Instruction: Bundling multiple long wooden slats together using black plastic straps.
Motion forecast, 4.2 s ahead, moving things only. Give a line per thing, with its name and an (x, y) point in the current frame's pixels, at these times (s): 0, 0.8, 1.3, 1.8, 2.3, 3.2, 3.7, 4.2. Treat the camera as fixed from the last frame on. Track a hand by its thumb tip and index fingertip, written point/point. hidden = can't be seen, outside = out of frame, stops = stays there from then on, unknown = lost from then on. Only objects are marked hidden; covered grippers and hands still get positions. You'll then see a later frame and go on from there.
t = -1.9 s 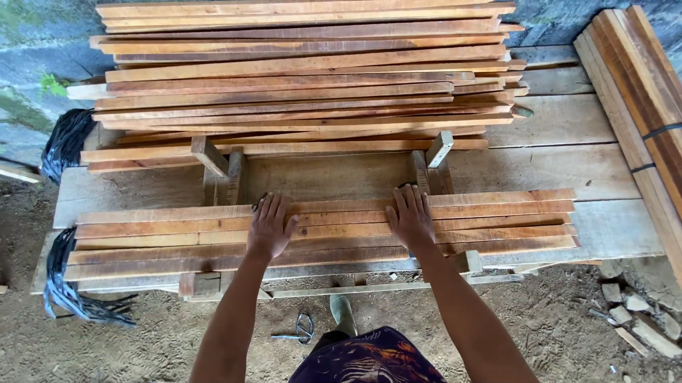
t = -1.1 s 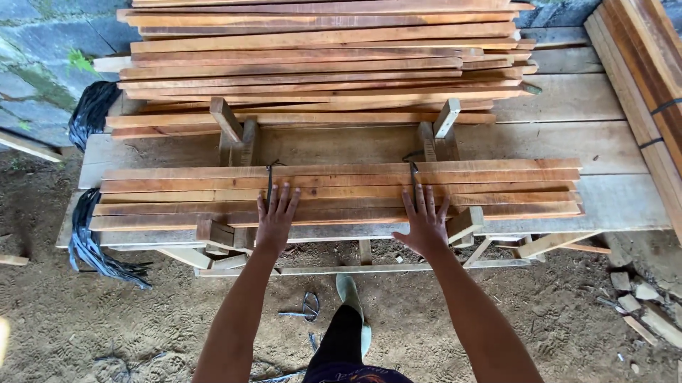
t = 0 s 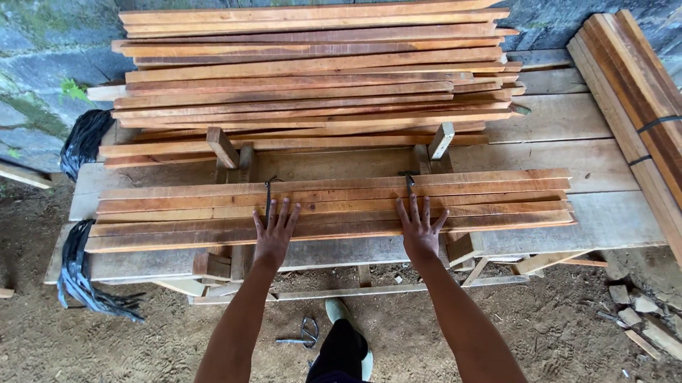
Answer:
bundle of wooden slats tied with two black straps: (338, 209) (342, 186) (344, 171) (345, 157) stops
left hand: (277, 235)/(299, 204) (280, 215)/(305, 180) (284, 183)/(301, 168) (310, 168)/(316, 147) (332, 171)/(329, 148) (362, 167)/(363, 141) (397, 166)/(395, 142) (428, 166)/(430, 141)
right hand: (412, 229)/(397, 198) (415, 206)/(402, 175) (427, 172)/(416, 166) (384, 168)/(387, 139) (370, 167)/(367, 144) (374, 162)/(377, 133) (481, 162)/(479, 130) (508, 165)/(507, 126)

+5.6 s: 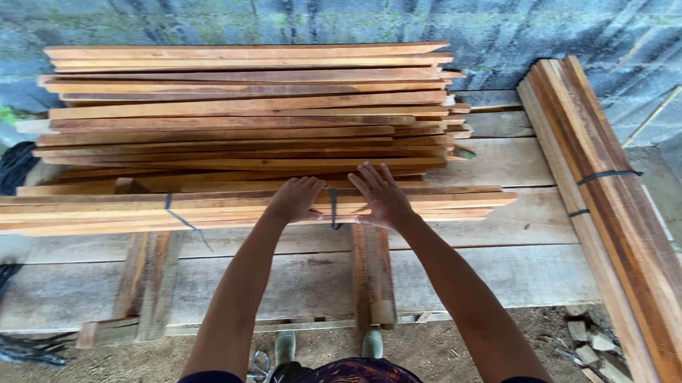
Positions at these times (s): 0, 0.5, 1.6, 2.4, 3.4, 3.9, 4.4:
bundle of wooden slats tied with two black straps: (254, 207) (263, 203) (255, 209) (252, 229) (264, 237) (260, 244) (255, 228)
left hand: (319, 218)/(321, 186) (217, 217)/(221, 188) (214, 221)/(223, 192) (207, 236)/(219, 201) (224, 211)/(225, 207) (239, 223)/(235, 208) (195, 227)/(195, 205)
right hand: (359, 220)/(350, 176) (292, 215)/(296, 182) (286, 218)/(289, 189) (280, 235)/(288, 206) (284, 209)/(299, 210) (256, 222)/(264, 204) (303, 218)/(320, 193)

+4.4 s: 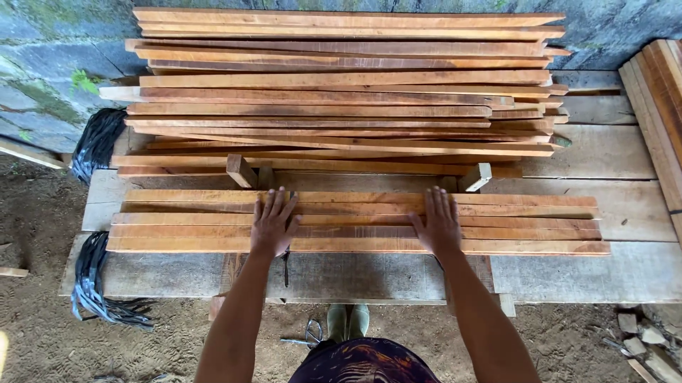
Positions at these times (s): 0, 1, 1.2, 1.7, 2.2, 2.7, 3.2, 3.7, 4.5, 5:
bundle of wooden slats tied with two black straps: (360, 222) (366, 217) (371, 213) (378, 186) (375, 186) (370, 184) (392, 194) (379, 199) (370, 202) (374, 198)
left hand: (300, 218)/(297, 196) (295, 242)/(321, 209) (295, 231)/(322, 203) (308, 191)/(319, 167) (341, 199)/(350, 167) (338, 197)/(351, 167) (284, 201)/(288, 173) (170, 203)/(162, 172) (101, 181)/(130, 174) (113, 175)/(132, 172)
right hand: (410, 215)/(429, 189) (424, 249)/(415, 203) (434, 242)/(417, 200) (440, 193)/(429, 171) (396, 199)/(396, 171) (391, 196)/(393, 172) (330, 205)/(342, 169) (274, 206)/(278, 171) (247, 202)/(234, 167) (206, 202)/(227, 179)

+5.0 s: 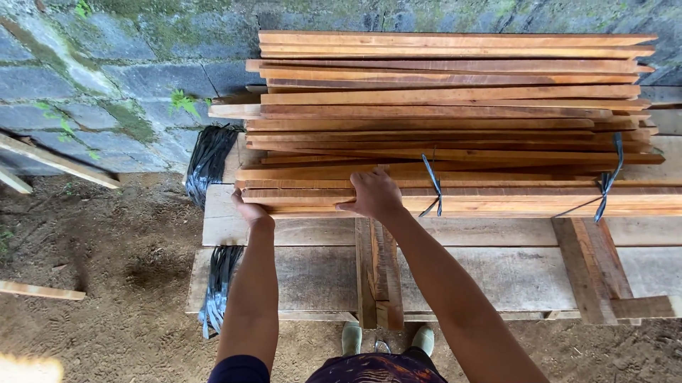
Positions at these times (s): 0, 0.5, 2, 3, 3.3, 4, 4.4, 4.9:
bundle of wooden slats tied with two black straps: (517, 199) (518, 196) (527, 202) (498, 192) (499, 200) (514, 241) (500, 229) (504, 228)
left hand: (233, 186)/(246, 183) (241, 188)/(249, 187) (406, 187)/(395, 166) (466, 204)/(469, 176) (465, 209)/(474, 178) (490, 254)/(479, 219) (474, 236)/(469, 207) (476, 235)/(472, 208)
right hand: (339, 209)/(360, 185) (339, 207)/(359, 184) (420, 213)/(414, 183) (539, 203)/(543, 177) (541, 211)/(546, 191) (566, 252)/(553, 222) (547, 229)/(548, 200) (548, 232)/(554, 210)

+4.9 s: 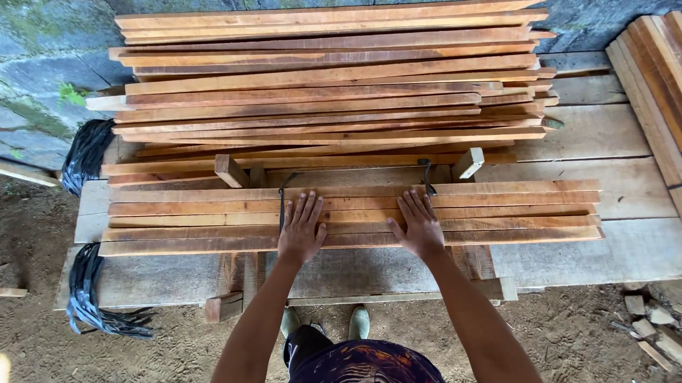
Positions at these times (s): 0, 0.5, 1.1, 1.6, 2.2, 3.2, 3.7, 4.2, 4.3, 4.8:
bundle of wooden slats tied with two black straps: (355, 217) (352, 214) (352, 214) (352, 214) (364, 208) (385, 190) (489, 229) (632, 278) (649, 280) outside
left hand: (322, 225)/(321, 198) (321, 222)/(320, 194) (321, 222)/(319, 196) (322, 222)/(319, 196) (342, 236)/(342, 246) (331, 211)/(321, 203) (427, 221)/(407, 199) (576, 261)/(546, 236) (595, 264)/(561, 240) (652, 238)/(611, 220)
right hand: (386, 219)/(398, 197) (392, 209)/(395, 192) (385, 211)/(397, 184) (385, 210)/(400, 187) (387, 167)/(387, 166) (419, 156)/(450, 172) (579, 236)/(587, 257) outside outside outside

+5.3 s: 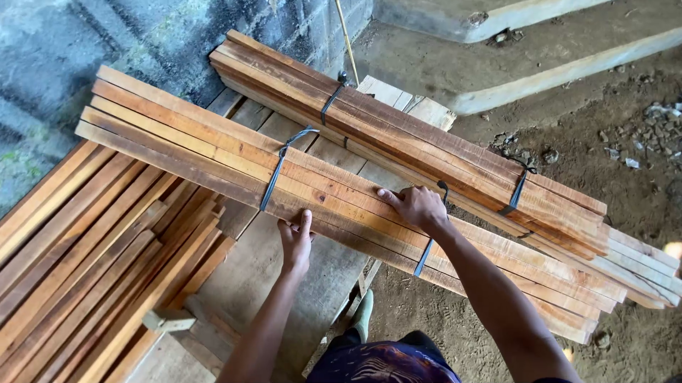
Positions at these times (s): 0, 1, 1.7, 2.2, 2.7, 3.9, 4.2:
bundle of wooden slats tied with two black straps: (346, 203) (349, 187) (350, 181) (346, 181) (350, 182) (332, 177) (334, 178)
left hand: (306, 213)/(288, 216) (321, 179)/(300, 184) (329, 204)/(300, 190) (333, 203)/(303, 188) (334, 203)/(307, 188) (329, 200)/(304, 191) (335, 217)/(324, 194)
right hand: (378, 192)/(400, 214) (373, 182)/(391, 197) (367, 239)/(366, 189) (371, 235)/(364, 187) (372, 233)/(363, 190) (400, 245)/(372, 211) (380, 242)/(372, 213)

